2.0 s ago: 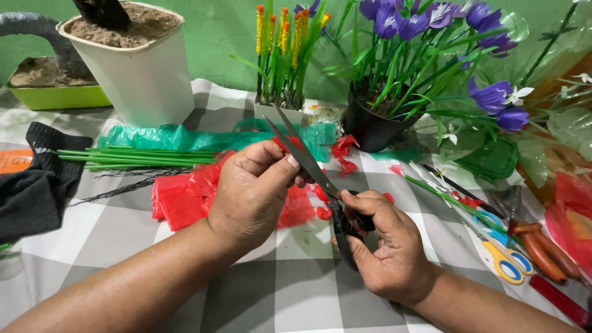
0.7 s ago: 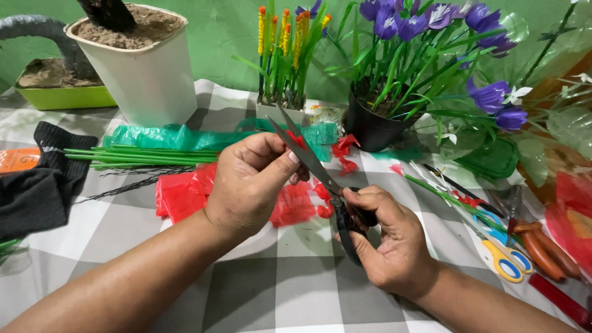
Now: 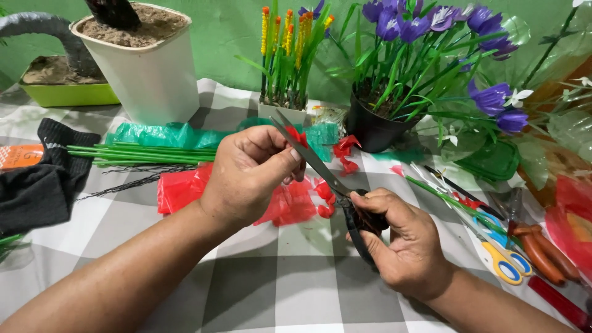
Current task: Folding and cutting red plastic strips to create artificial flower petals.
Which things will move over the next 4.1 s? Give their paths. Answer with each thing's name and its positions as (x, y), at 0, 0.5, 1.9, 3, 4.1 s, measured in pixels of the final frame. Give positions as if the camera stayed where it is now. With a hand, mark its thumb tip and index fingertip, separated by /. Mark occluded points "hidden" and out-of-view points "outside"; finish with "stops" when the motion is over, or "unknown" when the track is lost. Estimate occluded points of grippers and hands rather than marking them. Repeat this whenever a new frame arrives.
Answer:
black-handled scissors: (341, 192) (339, 187) (358, 192) (360, 188) (365, 191)
left hand: (297, 154)/(297, 163) (291, 140)/(292, 146) (297, 147)/(290, 157) (297, 145)/(290, 154) (298, 151)/(286, 160)
right hand: (355, 231)/(354, 197) (356, 226)/(352, 195) (380, 225)/(375, 196) (382, 222)/(375, 193) (389, 221)/(378, 196)

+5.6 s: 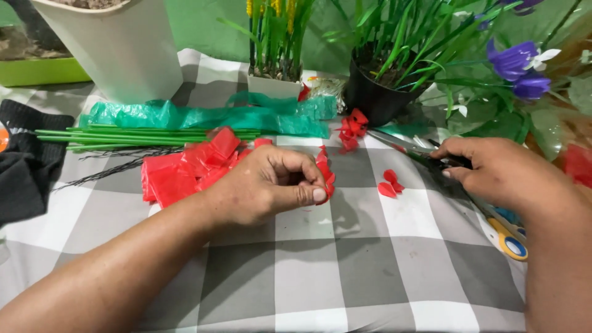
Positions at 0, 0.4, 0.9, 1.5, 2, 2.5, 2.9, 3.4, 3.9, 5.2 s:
small red plastic petal: (328, 191) (340, 199) (346, 208) (346, 203) (326, 214) (307, 224) (348, 205) (392, 185) hidden hidden
left hand: (326, 197)/(321, 198) (338, 201)/(336, 201) (344, 208)/(346, 205) (345, 212)/(354, 202) (345, 206)/(360, 191) (293, 127)/(303, 126) (248, 90)/(256, 112) (343, 271)/(328, 260) (340, 299)/(334, 286) (220, 85)/(210, 111)
right hand: (452, 171)/(436, 162) (386, 177)/(381, 163) (347, 218)/(340, 219) (354, 209)/(346, 212) (350, 197)/(355, 199) (337, 218)/(325, 208) (312, 227)/(306, 226) (399, 184)/(392, 185) (328, 111)/(307, 95) (320, 107)/(310, 88)

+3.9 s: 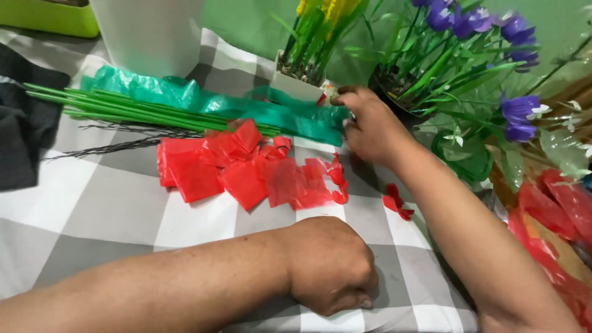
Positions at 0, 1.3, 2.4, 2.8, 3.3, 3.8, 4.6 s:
red plastic flower: hidden hidden (359, 118) (363, 144) stops
folded red plastic square: (282, 180) (282, 180) (282, 180) (282, 180) (284, 185) (294, 147) (340, 157)
translucent red plastic square: (312, 188) (312, 188) (312, 188) (312, 188) (312, 188) (320, 187) (375, 178)
left hand: (366, 301)/(353, 289) (273, 80)/(254, 104) (264, 88)/(252, 100) (276, 145)/(278, 138) (285, 179)/(279, 156) (281, 146)/(273, 141) (331, 158)/(321, 147)
right hand: (348, 123)/(331, 104) (339, 117)/(331, 98) (357, 128)/(358, 129) (389, 156)/(393, 151) (334, 207)/(331, 185) (341, 191)/(336, 183) (388, 171)/(395, 166)

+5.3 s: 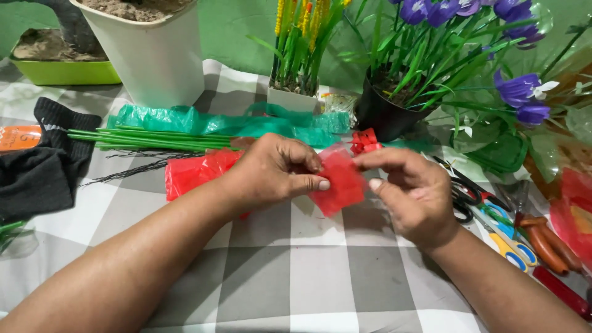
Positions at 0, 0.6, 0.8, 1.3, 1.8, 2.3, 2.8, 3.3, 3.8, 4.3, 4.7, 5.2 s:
folded red plastic square: (339, 180) (342, 175) (347, 169) (341, 175) (340, 179) (379, 168) (363, 184) (351, 185) stops
translucent red plastic square: (333, 190) (341, 182) (347, 173) (343, 180) (339, 185) (297, 244) (301, 255) stops
left hand: (328, 188)/(319, 176) (340, 197)/(332, 132) (354, 197)/(356, 173) (342, 195)/(341, 196) (337, 183)/(317, 210) (307, 235)/(285, 243) (359, 213)/(357, 175) (342, 183)/(339, 179) (342, 183)/(339, 180) (348, 190)/(341, 188) (349, 200)/(339, 190) (346, 186)/(334, 195)
right hand: (370, 178)/(365, 159) (355, 172)/(354, 168) (362, 165)/(360, 160) (364, 175)/(387, 148) (360, 179)/(361, 171) (392, 163)/(394, 158) (376, 176)/(374, 165) (361, 180)/(356, 166) (360, 192)/(357, 174) (370, 182)/(372, 193) (368, 184)/(373, 195) (364, 194)/(356, 173)

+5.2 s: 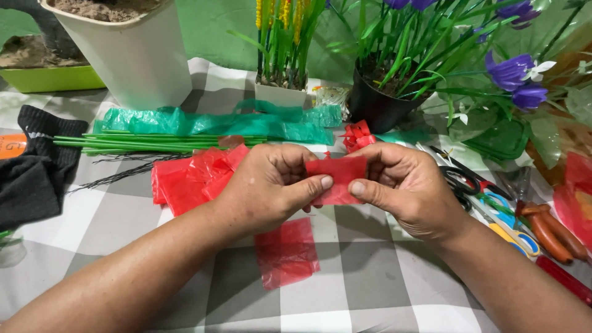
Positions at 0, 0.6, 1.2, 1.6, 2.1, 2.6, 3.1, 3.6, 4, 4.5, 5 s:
folded red plastic square: (337, 179) (345, 193) (348, 186) (351, 180) (347, 183) (343, 193) (346, 186) (345, 198) (344, 201) (346, 201) (342, 189)
left hand: (332, 181)/(320, 191) (327, 194)/(335, 191) (333, 195)/(328, 193) (336, 195)/(323, 188) (338, 197)/(338, 173) (334, 191)/(327, 201) (337, 193)/(329, 194) (335, 194)/(332, 189) (332, 198)/(333, 192) (337, 202)/(334, 195) (334, 196)/(330, 187)
right hand: (351, 188)/(343, 167) (359, 192)/(357, 194) (377, 186)/(356, 165) (349, 188)/(339, 184) (352, 184)/(348, 186) (343, 193)/(341, 181) (344, 191)/(343, 190) (344, 195)/(344, 182) (350, 201)/(344, 205) (358, 198)/(345, 200) (341, 199)/(336, 186)

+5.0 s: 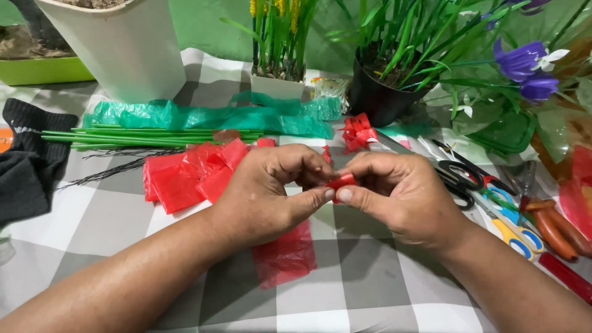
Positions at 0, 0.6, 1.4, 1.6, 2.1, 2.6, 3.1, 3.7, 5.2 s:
folded red plastic square: (341, 185) (340, 189) (343, 186) (342, 188) (342, 184) (337, 189) (340, 193) (340, 198) (342, 185)
left hand: (333, 192)/(329, 182) (337, 194)/(333, 185) (333, 195)/(330, 177) (333, 195)/(330, 182) (331, 192)/(330, 187) (331, 190)/(326, 179) (329, 196)/(324, 186) (334, 202)/(328, 194) (335, 196)/(330, 184)
right hand: (340, 195)/(335, 181) (339, 189)/(340, 192) (348, 185)/(342, 178) (345, 187)/(340, 183) (338, 201)/(336, 171) (341, 194)/(339, 193) (347, 195)/(348, 196) (343, 200)/(343, 205) (340, 194)/(346, 199)

